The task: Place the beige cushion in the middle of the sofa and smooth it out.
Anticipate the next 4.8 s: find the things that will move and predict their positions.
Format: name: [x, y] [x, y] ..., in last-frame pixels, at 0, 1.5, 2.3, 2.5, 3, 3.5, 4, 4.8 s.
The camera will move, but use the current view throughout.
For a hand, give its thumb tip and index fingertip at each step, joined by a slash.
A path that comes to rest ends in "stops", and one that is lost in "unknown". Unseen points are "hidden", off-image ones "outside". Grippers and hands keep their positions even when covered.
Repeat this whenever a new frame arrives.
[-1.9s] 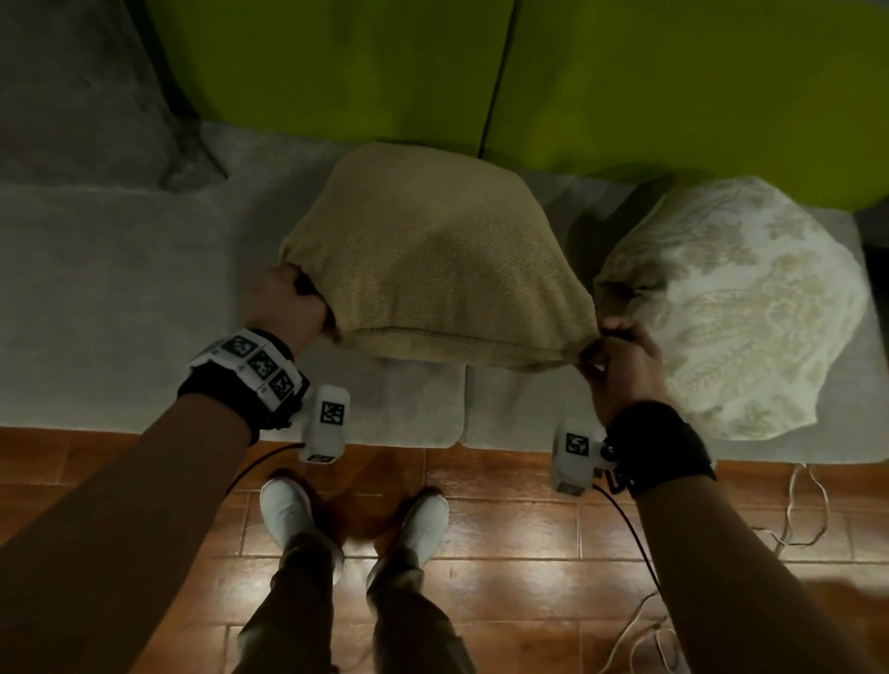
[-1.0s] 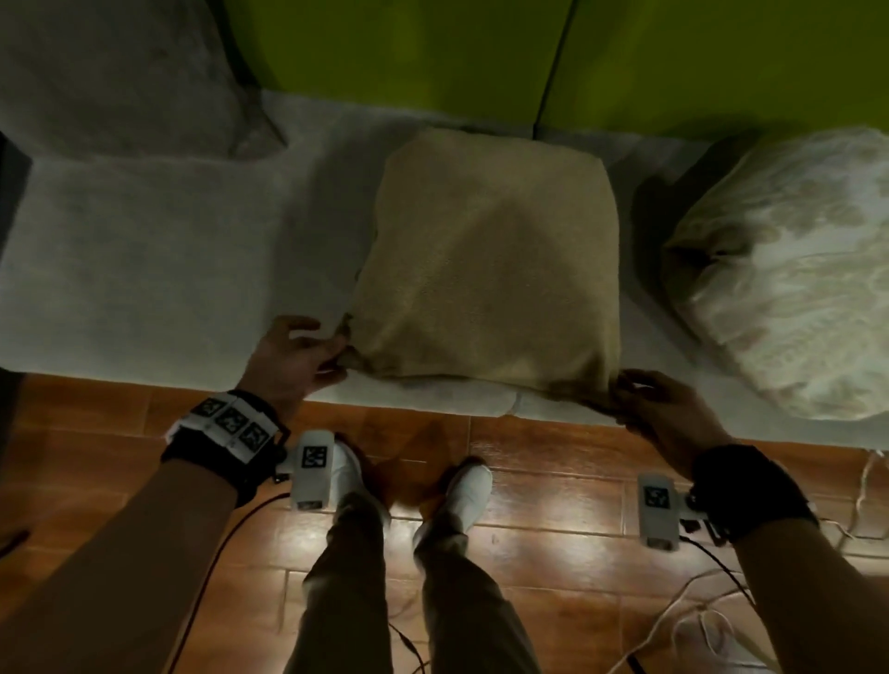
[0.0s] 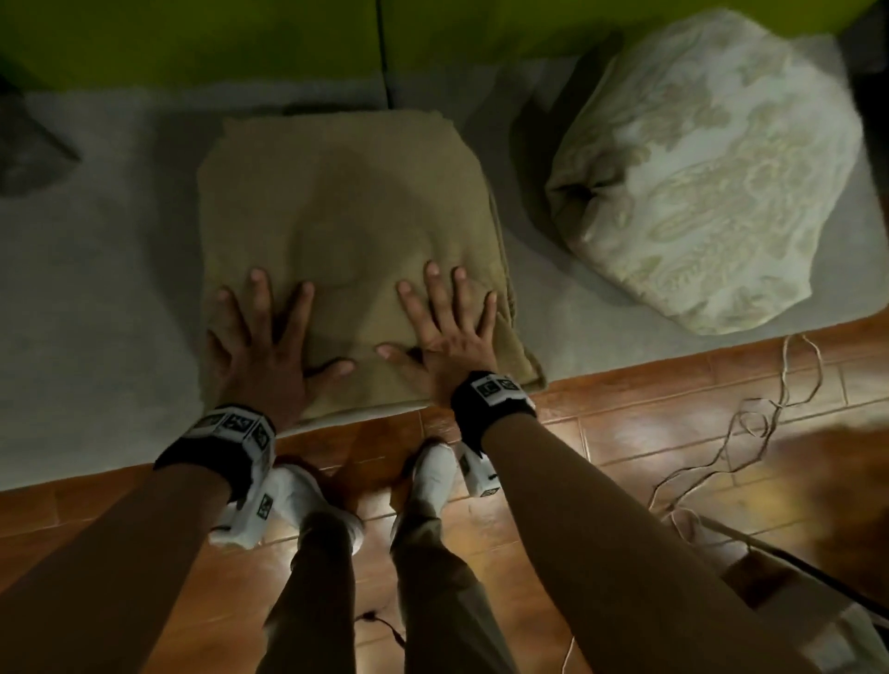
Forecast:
left hand: [352, 361]/[306, 286] [334, 404]/[282, 314] [345, 328]/[303, 269] [345, 335]/[299, 272] [200, 393]/[224, 407] [159, 451]/[172, 442] [205, 453]/[195, 446] [199, 404]/[204, 397]
right hand: [382, 348]/[403, 281] [530, 302]/[528, 291] [407, 341]/[420, 278] [411, 346]/[437, 279] [394, 357]/[374, 276] [332, 409]/[293, 320] [382, 402]/[392, 288] [528, 388]/[530, 360]

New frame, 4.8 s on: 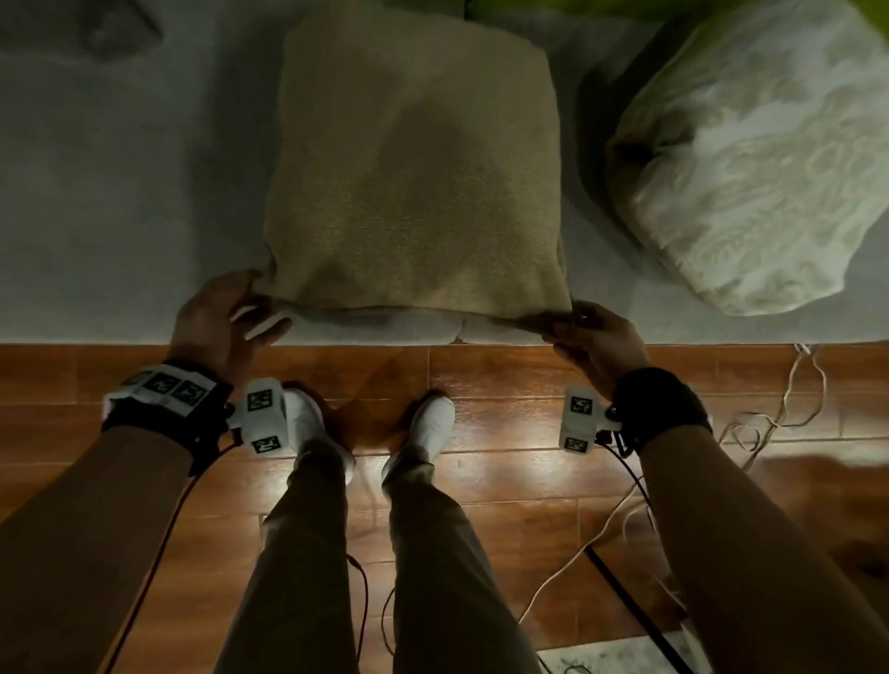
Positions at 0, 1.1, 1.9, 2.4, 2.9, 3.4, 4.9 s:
beige woven cushion: [417, 170] [419, 190] [426, 175] [415, 192] [411, 198] [416, 193] [424, 156]
left hand: [253, 282]/[259, 277] [259, 189]/[262, 197] [357, 94]/[367, 94] [296, 51]/[303, 71] [276, 105]/[295, 107] [277, 22]/[278, 35] [383, 139]/[370, 70]
right hand: [553, 333]/[559, 310] [570, 240]/[563, 236] [506, 141]/[525, 111] [543, 61]/[523, 64] [544, 84]/[536, 97] [552, 44]/[583, 49] [472, 122]/[449, 72]

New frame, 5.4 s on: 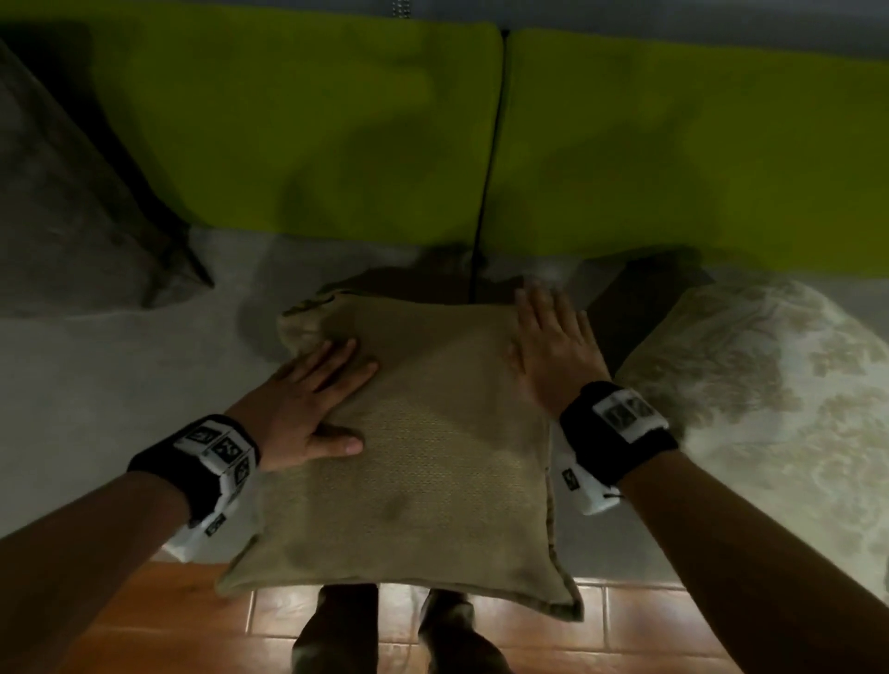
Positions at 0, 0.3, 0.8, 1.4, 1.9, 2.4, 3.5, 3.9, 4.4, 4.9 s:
beige woven cushion: [414, 445] [402, 445] [402, 446] [383, 440] [407, 441] [415, 450] [409, 452] [411, 447] stops
left hand: [362, 445]/[371, 360] [338, 379]/[354, 350] [324, 338]/[310, 337] [344, 337]/[345, 286] [337, 411]/[324, 348] [405, 366]/[403, 301] [310, 297]/[296, 269] [300, 278]/[288, 283] [382, 424]/[374, 332] [289, 361]/[296, 354]
right hand: [503, 342]/[516, 294] [401, 454]/[409, 354] [401, 458]/[413, 358] [417, 426]/[426, 342] [461, 429]/[468, 360] [460, 373]/[454, 320] [534, 310]/[535, 309] [555, 300]/[554, 292] [491, 383]/[506, 337] [550, 348]/[549, 358]

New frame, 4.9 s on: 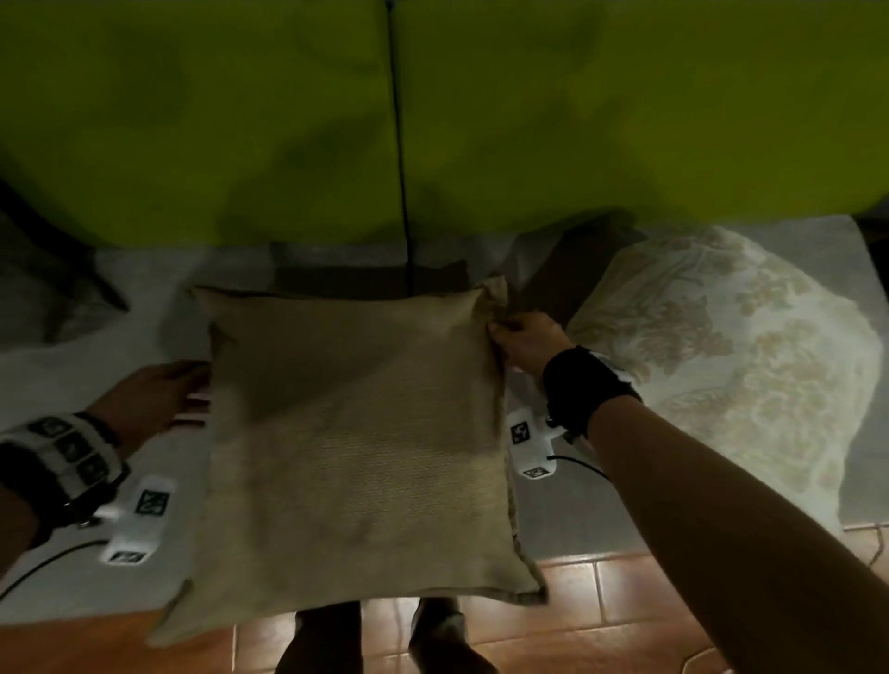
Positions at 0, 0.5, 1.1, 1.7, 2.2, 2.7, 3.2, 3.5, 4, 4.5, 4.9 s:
beige woven cushion: [357, 445] [384, 438] [382, 429] [374, 423] [362, 409] [373, 406] [398, 418] [396, 419] [388, 436] [384, 455] [417, 461]
left hand: [210, 376]/[220, 368] [189, 359]/[194, 360] [312, 471]/[292, 396] [292, 464]/[236, 369] [213, 465]/[235, 464] [195, 480]/[197, 487] [223, 450]/[230, 461] [197, 445]/[195, 461] [313, 436]/[300, 366] [274, 305]/[286, 278] [234, 295]/[233, 304]
right hand: [490, 326]/[493, 338] [521, 343]/[528, 342] [363, 481]/[362, 414] [449, 443]/[480, 357] [506, 440]/[502, 408] [529, 466]/[526, 470] [416, 478]/[410, 404] [439, 483]/[428, 404] [417, 412]/[412, 348] [391, 305]/[391, 272] [489, 280]/[503, 260]

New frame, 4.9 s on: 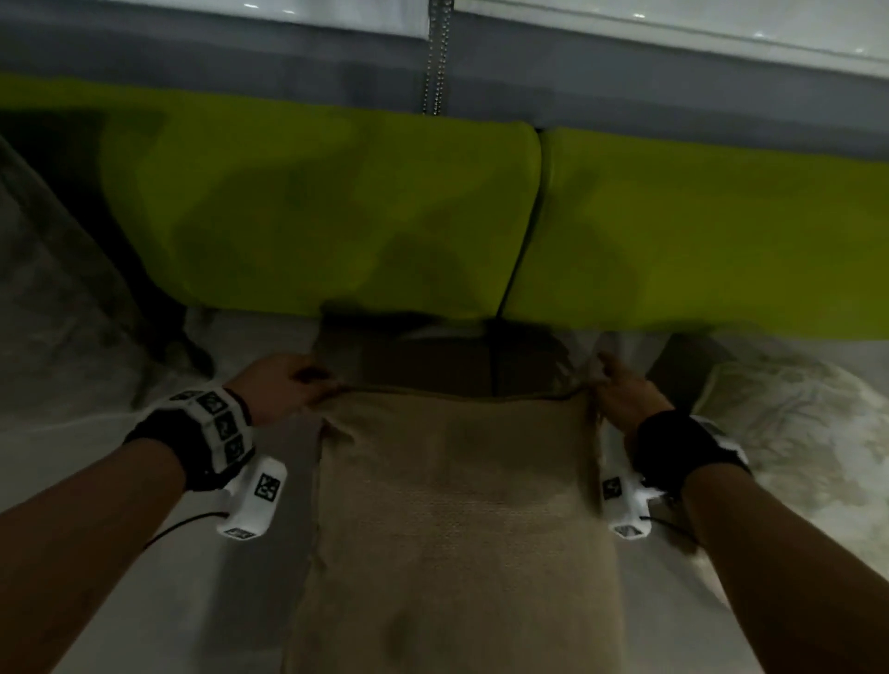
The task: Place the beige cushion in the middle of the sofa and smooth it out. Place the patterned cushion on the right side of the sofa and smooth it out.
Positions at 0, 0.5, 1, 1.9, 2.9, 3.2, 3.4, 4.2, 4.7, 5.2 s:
beige woven cushion: [458, 545] [444, 539] [461, 488] [474, 323] [476, 315] stops
cream floral patterned cushion: [803, 472] [803, 472] [803, 472] [803, 472] [803, 472] [811, 508] [810, 501] [827, 451] [812, 448] [838, 451]
left hand: [340, 381]/[333, 387] [324, 339]/[309, 351] [376, 488]/[360, 410] [411, 362]/[382, 301] [696, 495]/[687, 468] [835, 460]/[722, 402] [862, 483]/[731, 428] [773, 549]/[773, 556] [761, 530]/[789, 540] [785, 557]/[816, 551]
right hand: [588, 383]/[596, 361] [619, 382]/[628, 369] [611, 439]/[611, 425] [622, 343]/[650, 296] outside outside outside outside outside outside

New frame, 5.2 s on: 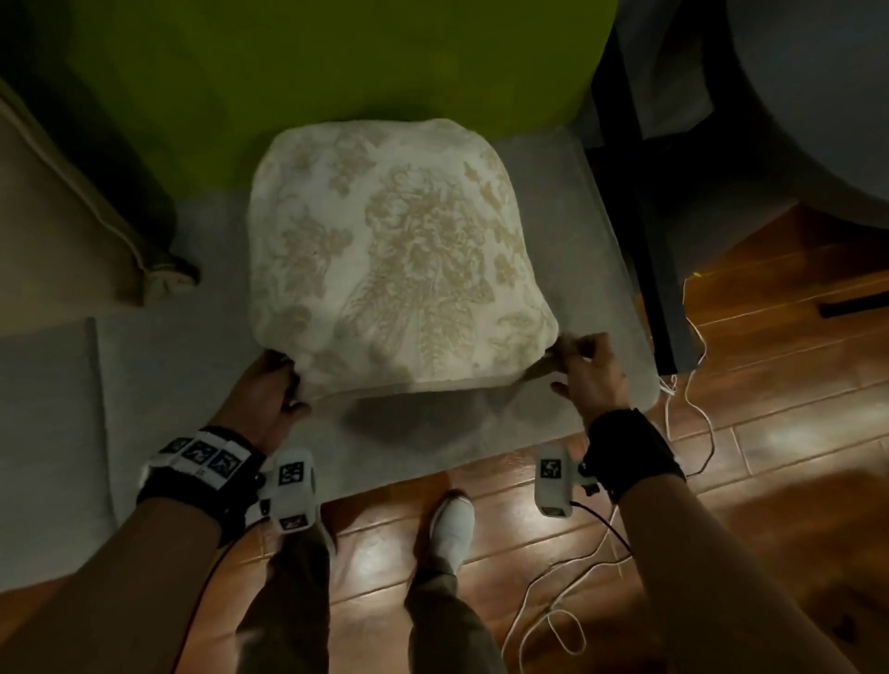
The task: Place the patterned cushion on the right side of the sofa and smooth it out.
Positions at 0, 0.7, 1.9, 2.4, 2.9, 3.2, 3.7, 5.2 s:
cream floral patterned cushion: [396, 257] [394, 262] [397, 278] [398, 288] [394, 282] [395, 283] [393, 286] [406, 287]
left hand: [299, 368]/[305, 355] [229, 397]/[214, 404] [268, 393]/[277, 423] [244, 422]/[258, 431] [248, 356]/[238, 363] [251, 343]/[251, 338] [378, 339]/[349, 274] [416, 335]/[405, 280]
right hand: [556, 336]/[567, 346] [568, 356]/[575, 343] [552, 395]/[557, 389] [560, 401]/[559, 392] [558, 343]/[565, 347] [551, 333]/[554, 334] [414, 330]/[423, 268] [482, 363]/[508, 309]

